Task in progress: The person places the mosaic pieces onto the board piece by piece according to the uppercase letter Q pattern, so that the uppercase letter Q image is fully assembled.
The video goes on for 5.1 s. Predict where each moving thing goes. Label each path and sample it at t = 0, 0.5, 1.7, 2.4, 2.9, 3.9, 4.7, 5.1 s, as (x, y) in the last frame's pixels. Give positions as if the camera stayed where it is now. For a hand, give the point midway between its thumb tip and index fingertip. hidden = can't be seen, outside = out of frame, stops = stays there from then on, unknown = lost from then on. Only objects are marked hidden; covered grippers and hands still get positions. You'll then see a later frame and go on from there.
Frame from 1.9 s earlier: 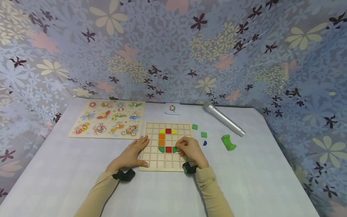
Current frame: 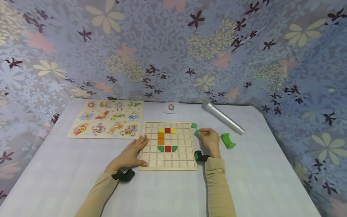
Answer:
green square mosaic piece: (197, 133) (180, 136) (174, 136) stops
green square mosaic piece: (194, 125) (194, 125) (194, 125) (194, 130) (195, 134) (179, 139) (174, 142) (174, 142)
right hand: (203, 132) (186, 134) (184, 128) (200, 127) (199, 130) (184, 136) (196, 130) (212, 136)

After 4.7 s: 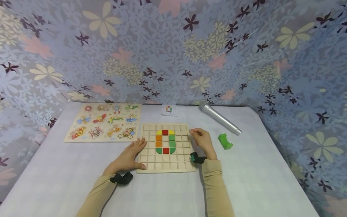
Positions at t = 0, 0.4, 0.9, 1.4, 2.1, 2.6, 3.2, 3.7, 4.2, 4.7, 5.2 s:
blue semicircle mosaic piece: (204, 141) (204, 141) (203, 143) (203, 141) (183, 128) (183, 128) (185, 127) (187, 129) (189, 132) (190, 142) (175, 155)
right hand: (194, 132) (209, 137) (208, 139) (206, 141) (205, 143) (204, 140) (191, 126) (191, 127) (192, 132) (194, 143) (179, 154)

